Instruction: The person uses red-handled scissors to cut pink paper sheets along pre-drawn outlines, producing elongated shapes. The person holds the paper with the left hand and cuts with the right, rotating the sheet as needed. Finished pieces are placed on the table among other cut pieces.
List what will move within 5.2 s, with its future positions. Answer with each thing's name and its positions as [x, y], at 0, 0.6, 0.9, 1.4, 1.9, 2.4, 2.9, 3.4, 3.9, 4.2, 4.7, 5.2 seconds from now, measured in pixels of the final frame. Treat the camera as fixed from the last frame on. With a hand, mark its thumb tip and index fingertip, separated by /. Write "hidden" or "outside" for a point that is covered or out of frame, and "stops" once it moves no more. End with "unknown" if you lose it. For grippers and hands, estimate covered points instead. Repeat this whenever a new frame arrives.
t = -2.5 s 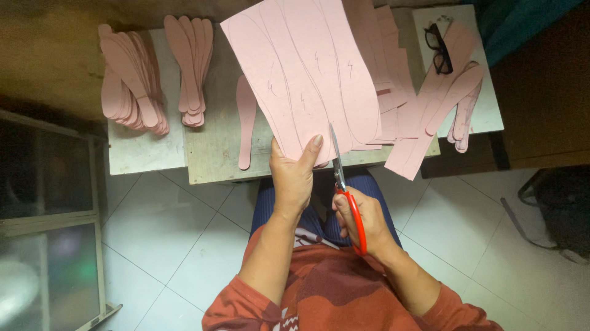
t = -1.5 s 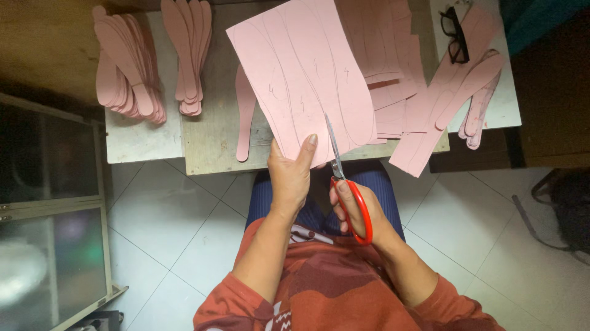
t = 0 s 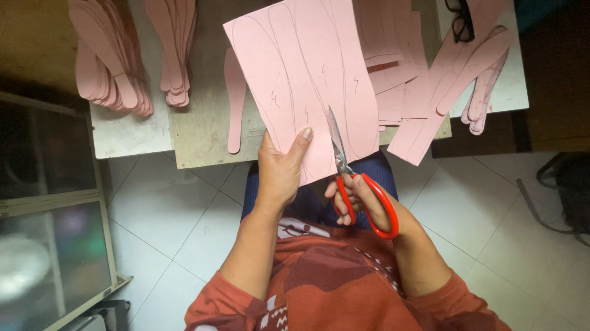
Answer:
pink paper sheet with outlines: [304, 85] [307, 87] [306, 87] [305, 91] [314, 93] [314, 95] [317, 94] [305, 100] [327, 113] [333, 108] [328, 109] [327, 111]
left hand: [308, 130]/[299, 115] [308, 131]/[300, 116] [308, 132]/[300, 115] [307, 133]/[298, 117] [314, 137]/[306, 120] [316, 138]/[307, 121] [312, 133]/[306, 120] [298, 125]/[294, 113] [315, 138]/[313, 128] [320, 132]/[317, 122] stops
right hand: [361, 172]/[332, 195] [360, 174]/[337, 202] [359, 174]/[338, 201] [356, 177]/[342, 205] [365, 169]/[344, 200] [361, 172]/[349, 203] [361, 174]/[354, 204] [361, 179]/[342, 205] [365, 173]/[347, 201] [365, 171]/[345, 192] stops

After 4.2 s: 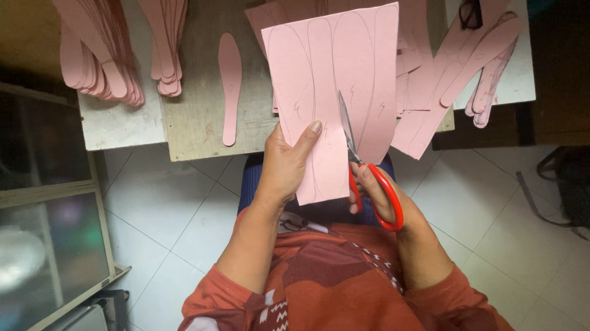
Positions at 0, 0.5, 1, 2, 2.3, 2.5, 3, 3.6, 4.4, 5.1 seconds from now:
red-handled scissors: [356, 163] [354, 160] [352, 161] [356, 164] [357, 165] [358, 167] [357, 166] [363, 167] [363, 158] [362, 144]
pink paper sheet with outlines: [332, 99] [327, 100] [326, 102] [327, 112] [333, 120] [334, 120] [331, 120] [334, 118] [339, 131] [339, 129]
left hand: [318, 124]/[316, 114] [316, 122]/[314, 111] [317, 123]/[316, 114] [311, 115]/[308, 102] [317, 124]/[314, 114] [318, 122]/[316, 114] [316, 123]/[315, 114] [309, 111]/[308, 101] [319, 117]/[316, 112] [322, 113]/[320, 106]
right hand: [365, 165]/[343, 185] [360, 162]/[350, 189] [355, 162]/[346, 188] [352, 173]/[341, 184] [347, 176]/[332, 165] [349, 173]/[333, 170] [350, 172]/[342, 178] [352, 170]/[342, 173] [349, 167]/[342, 166] [341, 165]/[340, 151]

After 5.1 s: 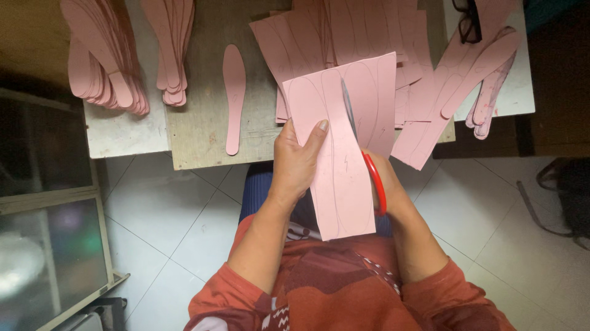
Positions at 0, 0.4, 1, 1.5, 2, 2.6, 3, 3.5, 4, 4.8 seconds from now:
red-handled scissors: [363, 154] [361, 148] [353, 126] [347, 96] [354, 104] [347, 158] [339, 174] [341, 175] [344, 176] [347, 176]
pink paper sheet with outlines: [341, 139] [338, 134] [333, 130] [330, 111] [311, 114] [270, 54] [301, 58] [316, 65] stops
wide pink paper piece: hidden hidden hidden [352, 64] [349, 147] stops
left hand: [325, 123]/[323, 116] [323, 118]/[320, 111] [319, 109]/[316, 102] [316, 90]/[313, 82] [303, 87]/[296, 86] [292, 111]/[298, 97] [307, 115]/[299, 93] [316, 121]/[310, 101] stops
right hand: [343, 174]/[341, 160] [340, 170]/[341, 157] [336, 145]/[336, 139] [331, 106]/[330, 107] [342, 134]/[340, 126] [346, 169]/[331, 165] [338, 196]/[328, 182] [343, 194]/[325, 184] [347, 196]/[327, 183] [342, 184]/[346, 202]

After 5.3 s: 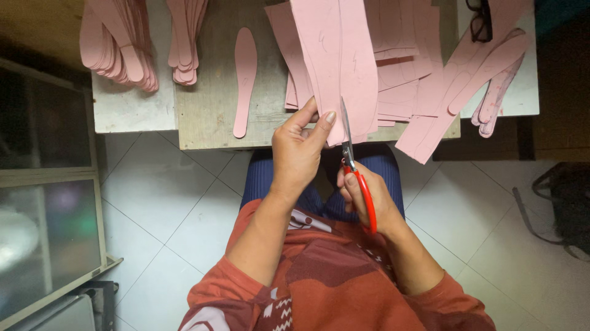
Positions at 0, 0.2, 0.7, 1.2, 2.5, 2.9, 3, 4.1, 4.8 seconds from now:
red-handled scissors: [350, 165] [353, 164] [351, 163] [350, 162] [367, 170] [367, 172] [367, 172] [357, 175] [356, 160]
pink paper sheet with outlines: [337, 63] [342, 64] [338, 62] [327, 61] [338, 79] [337, 81] [336, 81] [315, 81] [334, 102]
left hand: [332, 116]/[326, 92] [335, 117]/[327, 95] [335, 115]/[328, 91] [324, 99]/[325, 89] [334, 111]/[330, 90] [333, 114]/[331, 93] [333, 114]/[330, 92] [310, 96]/[308, 84] [330, 115]/[329, 106]
right hand: [350, 171]/[342, 185] [351, 170]/[345, 186] [347, 169]/[343, 188] [347, 170]/[342, 187] [351, 174]/[346, 183] [351, 173]/[349, 186] [352, 172]/[350, 187] [351, 190]/[343, 195] [363, 164]/[332, 171]

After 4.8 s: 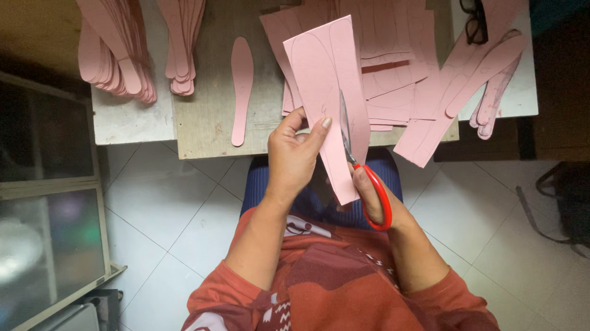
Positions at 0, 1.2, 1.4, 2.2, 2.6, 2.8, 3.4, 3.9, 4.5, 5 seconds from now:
red-handled scissors: [355, 165] [352, 162] [351, 163] [352, 150] [352, 151] [352, 152] [347, 147] [346, 144] [347, 144] [350, 140]
pink paper sheet with outlines: [331, 108] [328, 108] [327, 110] [330, 120] [329, 123] [329, 125] [327, 129] [325, 132] [325, 134] [328, 143]
left hand: [328, 121]/[327, 112] [324, 120]/[322, 110] [322, 120]/[322, 110] [320, 103]/[321, 108] [319, 104]/[323, 108] [320, 105]/[322, 108] [321, 108]/[322, 103] [321, 109]/[321, 106] [321, 109]/[321, 107] [331, 116]/[330, 116]
right hand: [362, 168]/[332, 176] [351, 162]/[338, 195] [350, 163]/[342, 195] [351, 150]/[337, 167] [355, 153]/[341, 173] [357, 155]/[348, 185] [350, 150]/[332, 168] [353, 145]/[324, 156] [353, 146]/[339, 174] [356, 141]/[346, 173]

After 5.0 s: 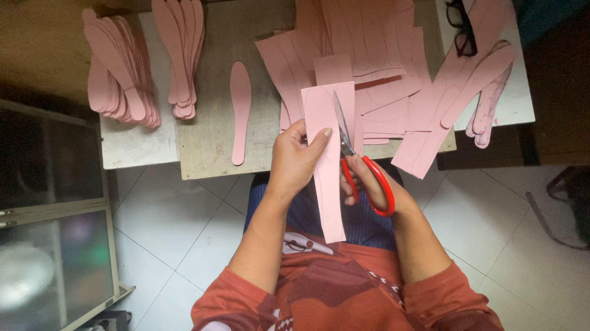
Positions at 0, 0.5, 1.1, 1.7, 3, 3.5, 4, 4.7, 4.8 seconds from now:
red-handled scissors: [349, 154] [350, 152] [348, 158] [344, 149] [347, 135] [346, 133] [346, 129] [360, 93] [364, 98]
pink paper sheet with outlines: [327, 157] [327, 158] [320, 162] [319, 168] [306, 169] [299, 166] [291, 161] [288, 175] [293, 184]
narrow pink paper strip: hidden hidden hidden hidden [354, 112] [350, 113] [348, 114] [303, 186] [306, 196]
left hand: [328, 131]/[328, 131] [329, 131]/[329, 132] [315, 113]/[317, 116] [320, 116]/[319, 123] [328, 117]/[328, 124] [324, 115]/[327, 115] [320, 115]/[321, 116] [325, 139]/[320, 137] [330, 151]/[325, 150]
right hand: [355, 155]/[347, 186] [359, 153]/[344, 181] [353, 162]/[346, 187] [351, 148]/[334, 176] [362, 135]/[337, 164] [359, 134]/[342, 167] [355, 132]/[346, 160] [341, 116]/[348, 122] [338, 134]/[346, 121]

